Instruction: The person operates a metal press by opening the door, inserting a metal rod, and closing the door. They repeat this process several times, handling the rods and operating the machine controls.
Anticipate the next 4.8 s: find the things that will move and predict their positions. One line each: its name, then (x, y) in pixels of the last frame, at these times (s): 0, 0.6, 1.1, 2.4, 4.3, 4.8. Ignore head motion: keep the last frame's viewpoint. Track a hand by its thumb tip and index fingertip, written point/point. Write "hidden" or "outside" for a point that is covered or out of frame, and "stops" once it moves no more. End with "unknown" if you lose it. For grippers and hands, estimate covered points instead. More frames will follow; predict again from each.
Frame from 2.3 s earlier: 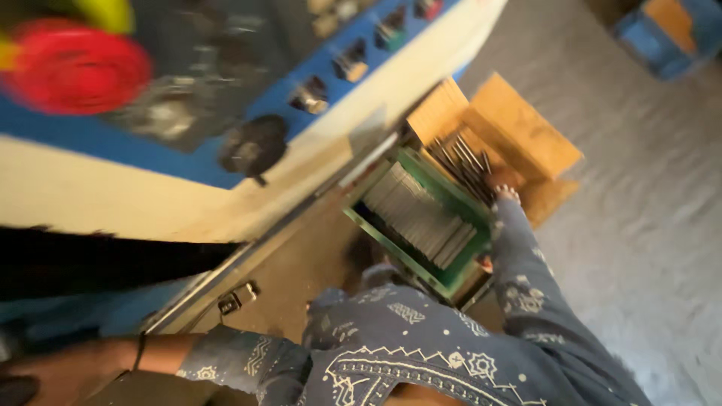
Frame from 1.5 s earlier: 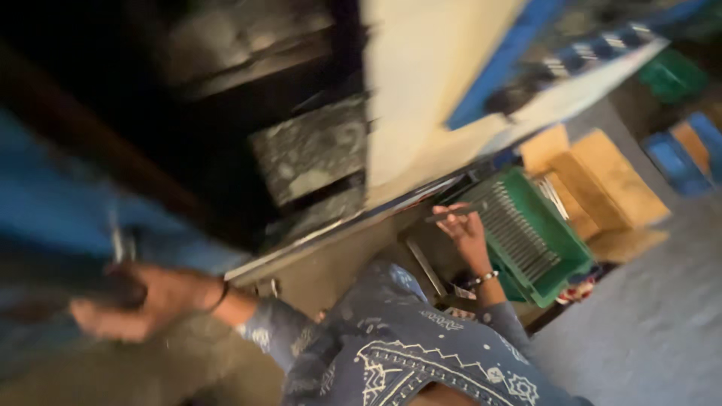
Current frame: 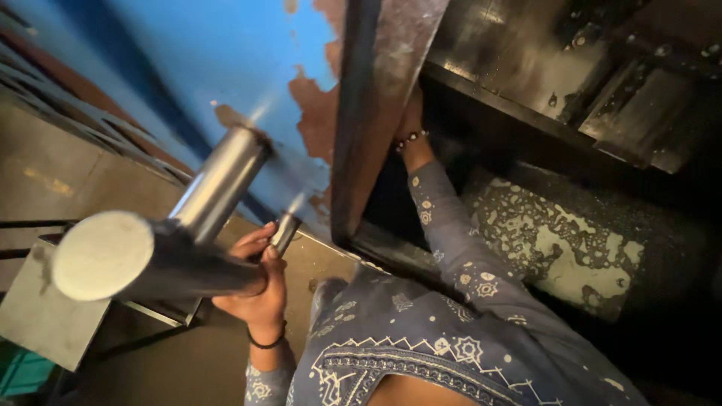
blue sliding machine door with chipped paint: (214, 96) (191, 101) (180, 107) (198, 103) hidden (467, 323)
right hand: (416, 67)/(388, 58) (462, 57)/(437, 38) (440, 64)/(416, 75) (366, 74)/(353, 69) outside outside

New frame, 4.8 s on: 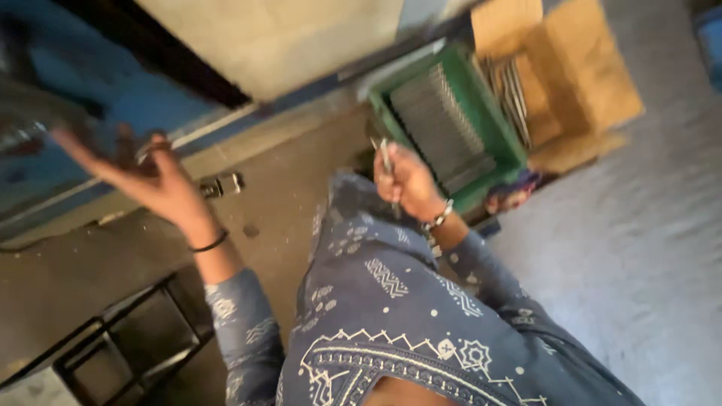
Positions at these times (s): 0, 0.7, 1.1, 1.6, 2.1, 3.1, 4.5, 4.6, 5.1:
metal rod with machined tip: (390, 178) (454, 285) (481, 307) (520, 304) (494, 271) (473, 275) (509, 223) (552, 187) (462, 276)
small flat metal gauge: hidden hidden hidden hidden (441, 242) (463, 245) (449, 254) (404, 261) (446, 267)
left hand: (165, 150)/(102, 142) (419, 254)/(428, 233) (457, 213)/(483, 198) (445, 222)/(468, 205) (442, 238)/(442, 227) (451, 250)/(462, 235) (433, 265)/(440, 253) (411, 264)/(409, 254) (434, 247)/(444, 254)
right hand: (391, 151)/(381, 166) (469, 257)/(460, 258) (504, 284)/(483, 290) (532, 306)/(517, 300) (509, 251)/(491, 257) (470, 244)/(458, 252) (503, 210)/(495, 212) (538, 184)/(531, 182) (461, 277)/(462, 266)

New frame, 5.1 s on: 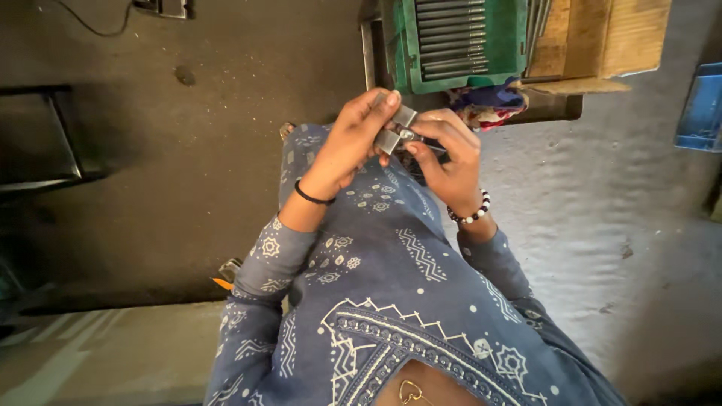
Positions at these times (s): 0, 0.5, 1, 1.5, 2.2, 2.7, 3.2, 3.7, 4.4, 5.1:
metal rod with machined tip: (410, 138) (401, 149) (403, 158) (452, 150) (271, 148) (146, 203) outside outside outside outside
small flat metal gauge: (396, 129) (398, 148) (403, 155) hidden hidden hidden hidden hidden hidden hidden
left hand: (392, 95)/(399, 115) (401, 107)/(400, 131) (410, 121)/(403, 141) (405, 109)/(407, 113) (236, 154)/(247, 141) (139, 208)/(143, 201) outside outside outside outside
right hand: (408, 139)/(415, 126) (400, 157)/(409, 147) (404, 163)/(408, 152) (441, 148)/(446, 140) (275, 158)/(266, 138) (149, 212)/(148, 198) outside outside outside outside

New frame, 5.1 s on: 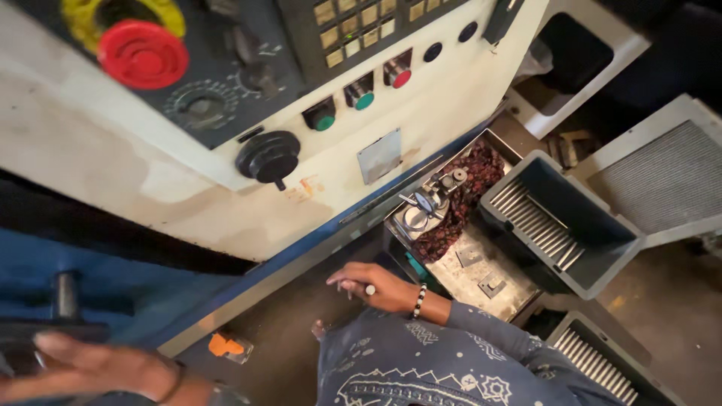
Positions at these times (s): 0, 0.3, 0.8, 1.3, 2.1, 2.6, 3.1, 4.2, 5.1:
blue sliding machine door with grid windows: (79, 299) (35, 260) outside outside outside outside (9, 286) (29, 248) (33, 245)
metal rod with machined tip: (359, 289) (317, 276) (123, 306) (129, 307) (154, 288) (192, 258) (195, 252) (161, 277) (167, 270)
left hand: (60, 340)/(0, 368) (33, 304)/outside outside (47, 274)/(28, 261) (80, 258)/(51, 253) (119, 232)/(90, 222) (122, 232)/(94, 221) (107, 233)/(78, 230) (107, 229)/(77, 222)
right hand: (343, 285)/(330, 282) (296, 277)/(279, 264) (82, 316)/(45, 264) (95, 313)/(54, 272) (121, 287)/(83, 272) (168, 245)/(151, 234) (173, 220)/(163, 217) (125, 260)/(94, 238) (129, 250)/(104, 224)

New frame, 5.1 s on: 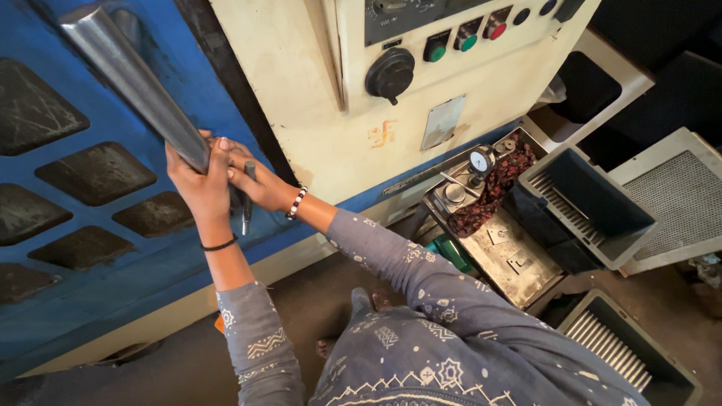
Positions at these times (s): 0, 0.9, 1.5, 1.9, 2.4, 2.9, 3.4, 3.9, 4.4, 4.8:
blue sliding machine door with grid windows: (96, 180) (94, 183) (99, 178) (96, 180) (92, 179) (91, 183) (87, 167) (45, 188) (6, 210) outside
metal rod with machined tip: (248, 197) (249, 196) (247, 198) (248, 198) (248, 198) (247, 200) (245, 198) (252, 193) (211, 212) (188, 218)
left hand: (223, 141)/(201, 131) (221, 144)/(200, 132) (221, 142)/(201, 134) (222, 142)/(201, 134) (223, 142)/(199, 132) (224, 144)/(197, 134) (233, 149)/(207, 136) (244, 147)/(217, 131) (194, 158)/(167, 148) (147, 162)/(127, 160)
right hand: (224, 171)/(206, 146) (225, 171)/(205, 148) (221, 171)/(203, 146) (222, 170)/(204, 148) (223, 172)/(203, 146) (225, 177)/(208, 149) (231, 178)/(208, 151) (239, 174)/(217, 147) (196, 193)/(169, 163) (153, 205)/(126, 175)

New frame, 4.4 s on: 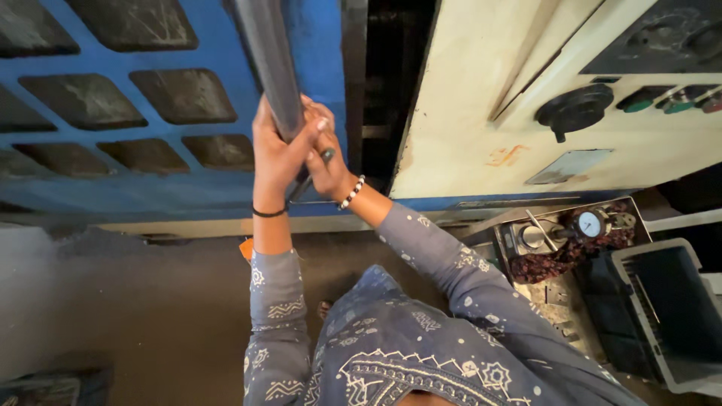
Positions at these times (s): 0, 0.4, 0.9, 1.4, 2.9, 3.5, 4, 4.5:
blue sliding machine door with grid windows: (147, 107) (111, 124) (129, 158) (157, 134) (232, 112) (226, 109) stops
metal rod with machined tip: (311, 175) (287, 170) (286, 164) (312, 164) (340, 161) stops
left hand: (321, 120)/(301, 99) (279, 107)/(262, 98) (279, 81)/(265, 79) (313, 75)/(302, 71) (346, 85)/(335, 71) stops
right hand: (307, 153)/(292, 111) (262, 146)/(250, 107) (242, 133)/(224, 95) (272, 127)/(253, 86) (318, 113)/(317, 75) (318, 109)/(319, 68) stops

